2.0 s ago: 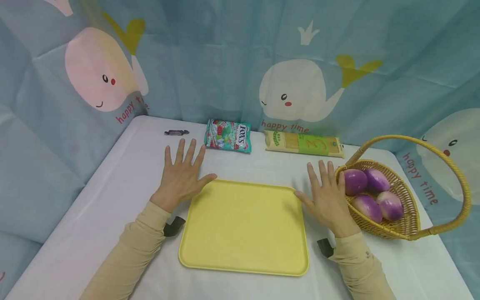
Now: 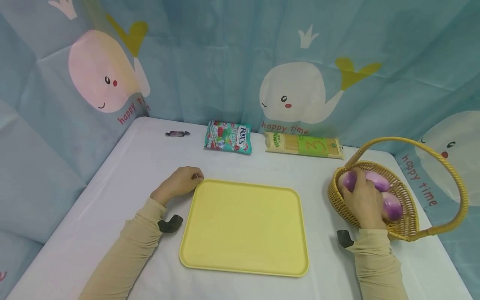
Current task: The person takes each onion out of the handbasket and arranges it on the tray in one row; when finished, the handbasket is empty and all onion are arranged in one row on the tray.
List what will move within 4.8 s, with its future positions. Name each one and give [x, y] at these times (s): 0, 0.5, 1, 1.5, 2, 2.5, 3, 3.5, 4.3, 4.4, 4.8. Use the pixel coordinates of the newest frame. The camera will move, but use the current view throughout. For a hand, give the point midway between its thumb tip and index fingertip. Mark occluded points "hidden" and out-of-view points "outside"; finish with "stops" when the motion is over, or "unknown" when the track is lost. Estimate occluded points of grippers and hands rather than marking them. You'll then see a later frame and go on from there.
deep purple onion: [349, 181] [316, 173] [240, 188] [214, 187] [203, 186] stops
purple onion with pale patch: [367, 210] [367, 210] [367, 210] [367, 210] [367, 210] [367, 210] [365, 208] [363, 198] [259, 196] [255, 193] [240, 189]
right hand: [348, 178] [312, 173] [232, 191] [207, 190] [196, 188] [245, 183] [364, 196] [357, 193] [251, 199] [248, 197] [234, 192]

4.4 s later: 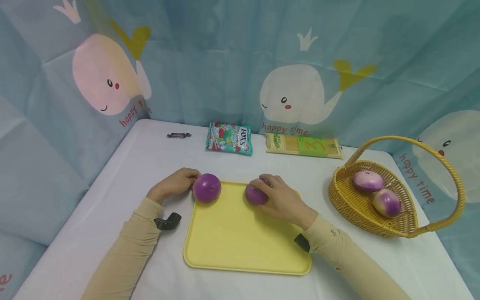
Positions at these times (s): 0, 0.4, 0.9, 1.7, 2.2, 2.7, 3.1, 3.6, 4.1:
purple onion with pale patch: [257, 193] [242, 189] [234, 188] stops
purple and cream onion: [387, 203] [387, 203] [387, 203] [385, 199] [383, 197] [342, 177] [286, 195] [264, 194] [260, 193]
right hand: [250, 197] [237, 192] [228, 190] [377, 187] [382, 194] [340, 178] [282, 201] [262, 197] [257, 195]

